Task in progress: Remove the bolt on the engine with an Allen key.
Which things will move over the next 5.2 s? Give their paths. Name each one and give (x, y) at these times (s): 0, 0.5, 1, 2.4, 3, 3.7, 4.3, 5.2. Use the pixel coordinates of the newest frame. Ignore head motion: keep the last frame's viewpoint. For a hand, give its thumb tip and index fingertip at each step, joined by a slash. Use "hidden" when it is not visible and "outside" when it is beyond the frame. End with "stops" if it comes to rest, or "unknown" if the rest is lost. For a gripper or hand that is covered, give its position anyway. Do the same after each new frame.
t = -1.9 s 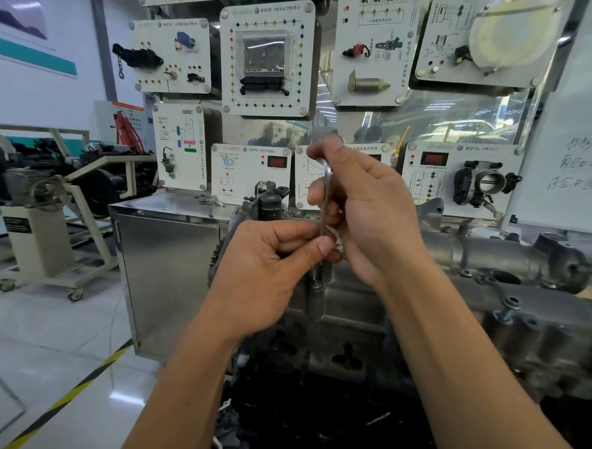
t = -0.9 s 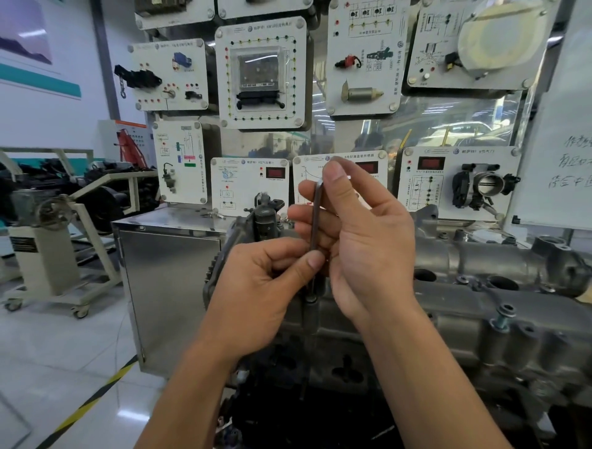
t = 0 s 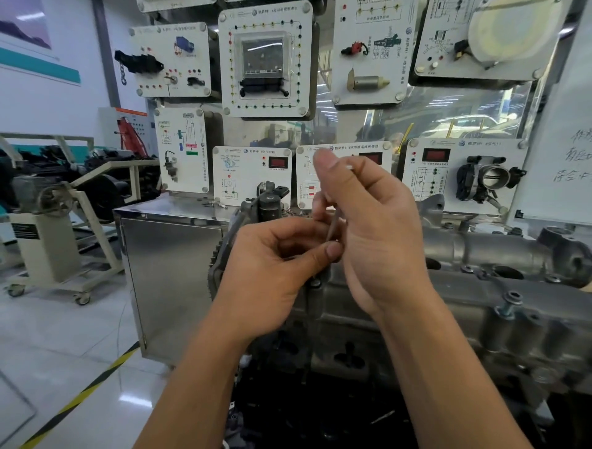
silver L-shaped Allen key: (334, 222) (323, 213) (319, 222) (318, 219) (315, 196) (311, 167) (313, 208) (318, 208)
left hand: (338, 250)/(338, 234) (329, 246)/(341, 246) (325, 244)/(330, 239) (325, 239)/(329, 234) (328, 245)/(318, 237) (325, 247)/(329, 237) (329, 248)/(320, 240) (330, 249)/(314, 247)
right hand: (316, 158)/(327, 191) (347, 149)/(313, 161) (304, 166)/(298, 169) (301, 166)/(308, 155) (323, 158)/(304, 165) (319, 152)/(292, 178) (340, 154)/(310, 156) (338, 144)/(304, 160)

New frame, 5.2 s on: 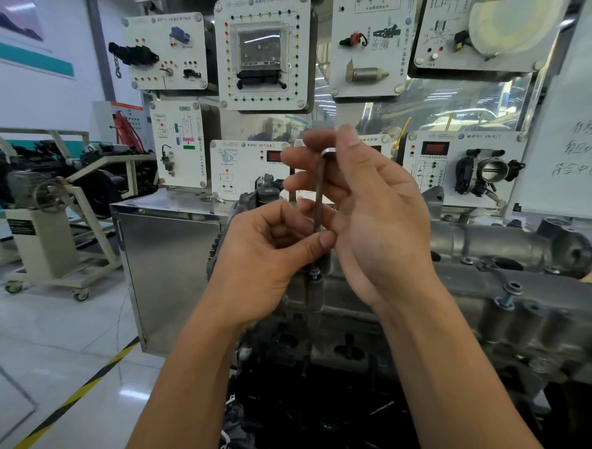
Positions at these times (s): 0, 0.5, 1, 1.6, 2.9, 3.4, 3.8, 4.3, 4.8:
silver L-shaped Allen key: (318, 199) (325, 199) (328, 154) (324, 199) (319, 199) (313, 200) (319, 199) (315, 167) (319, 197)
left hand: (330, 240)/(314, 239) (328, 229)/(336, 242) (331, 241)/(324, 242) (335, 237)/(325, 232) (324, 226)/(345, 222) (329, 232)/(332, 232) (342, 234)/(326, 240) (326, 228)/(330, 220) (329, 218)/(341, 214)
right hand: (338, 133)/(304, 150) (337, 136)/(329, 142) (299, 151)/(299, 160) (346, 135)/(322, 143) (331, 141)/(321, 127) (302, 151)/(294, 139) (340, 130)/(313, 153) (298, 180)/(308, 178) (312, 178)/(310, 184)

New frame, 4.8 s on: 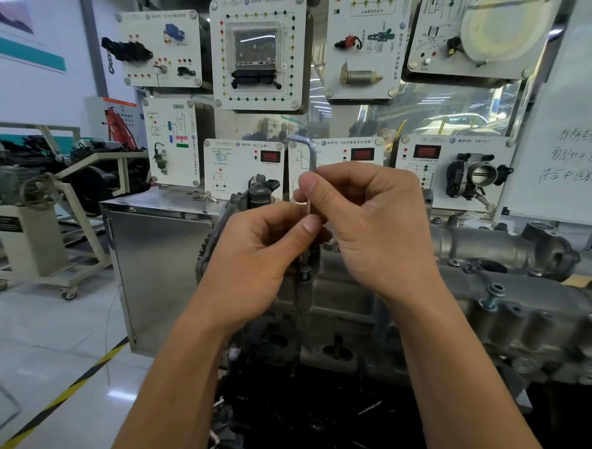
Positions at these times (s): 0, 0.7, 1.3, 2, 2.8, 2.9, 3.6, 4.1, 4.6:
silver L-shaped Allen key: (309, 198) (309, 174) (324, 170) (316, 197) (310, 160) (315, 168) (318, 163) (320, 192) (269, 180)
left hand: (318, 220)/(330, 215) (328, 225)/(305, 221) (330, 224)/(328, 217) (318, 206)/(342, 188) (324, 213)/(339, 196) (328, 217)/(333, 203) (330, 215)/(308, 217) (324, 262)/(314, 240) (248, 199)/(262, 183)
right hand: (301, 180)/(299, 185) (287, 188)/(295, 190) (298, 181)/(294, 189) (321, 165)/(296, 178) (305, 174)/(288, 186) (293, 180)/(290, 185) (302, 177)/(292, 187) (325, 156)/(301, 168) (275, 146)/(267, 148)

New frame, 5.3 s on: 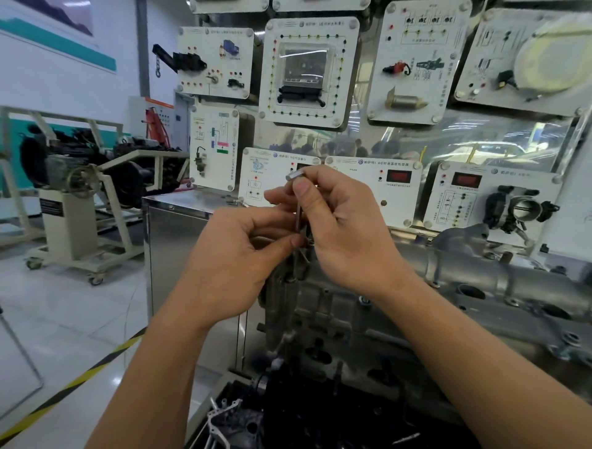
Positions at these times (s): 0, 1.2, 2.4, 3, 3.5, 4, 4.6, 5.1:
left hand: (300, 238)/(316, 222) (304, 243)/(311, 229) (305, 232)/(309, 231) (311, 231)/(325, 224) (307, 227)/(317, 218) stops
right hand: (297, 184)/(285, 193) (299, 154)/(283, 172) (269, 165)/(288, 204) (280, 157)/(272, 165) (285, 159)/(278, 187) (289, 151)/(270, 167) (307, 148)/(281, 159) (272, 152)/(281, 194)

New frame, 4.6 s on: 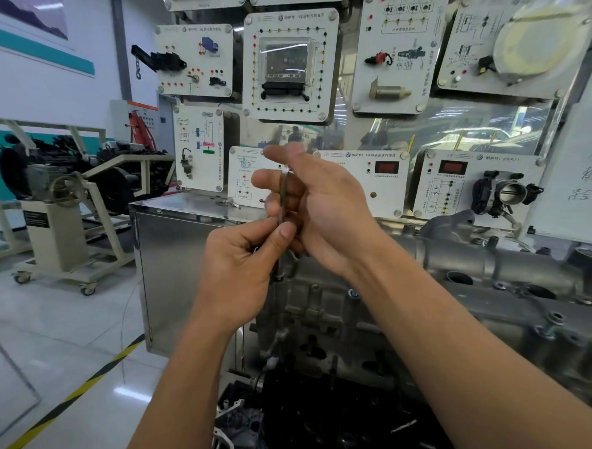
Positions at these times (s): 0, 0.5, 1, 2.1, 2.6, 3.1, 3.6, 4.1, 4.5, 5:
silver L-shaped Allen key: (282, 209) (279, 210) (279, 207) (281, 212) (272, 201) (278, 214) (272, 199) (280, 208) (270, 207) (279, 206)
left hand: (289, 222)/(308, 222) (290, 224)/(306, 225) (285, 224)/(300, 212) (290, 225)/(306, 222) (285, 224)/(303, 221) (289, 230)/(303, 226) (282, 227)/(295, 219) (291, 231)/(294, 225) (282, 224)/(298, 224) (289, 227)/(300, 223)
right hand: (286, 144)/(261, 157) (249, 150)/(260, 193) (283, 166)/(262, 174) (257, 166)/(265, 187) (255, 142)/(239, 166) (263, 168)/(255, 199) (249, 138)/(256, 164) (275, 149)/(260, 175) (248, 138)/(252, 162) (280, 153)/(262, 164)

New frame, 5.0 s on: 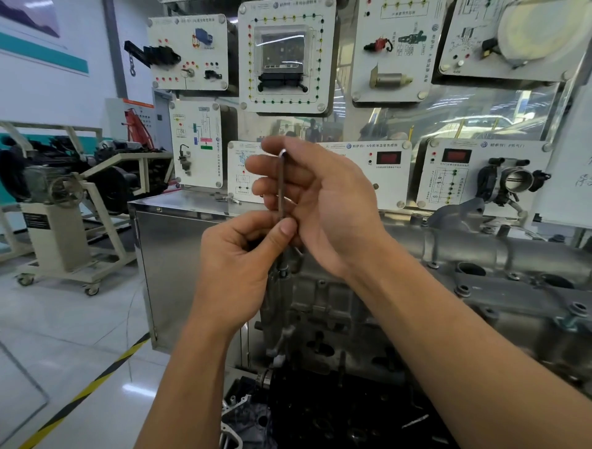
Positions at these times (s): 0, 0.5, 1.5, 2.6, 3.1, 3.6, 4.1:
silver L-shaped Allen key: (281, 199) (280, 198) (277, 195) (285, 186) (291, 184) (282, 191) (278, 185)
left hand: (293, 221)/(304, 216) (291, 221)/(311, 234) (293, 222)/(303, 219) (289, 216)/(303, 205) (285, 230)/(295, 211) (287, 237)/(294, 222) (288, 233)/(295, 223)
right hand: (281, 142)/(262, 154) (234, 138)/(233, 154) (296, 126)/(275, 124) (283, 199)/(281, 200) (291, 187)/(281, 194) (283, 200)/(274, 199) (263, 199)/(272, 204)

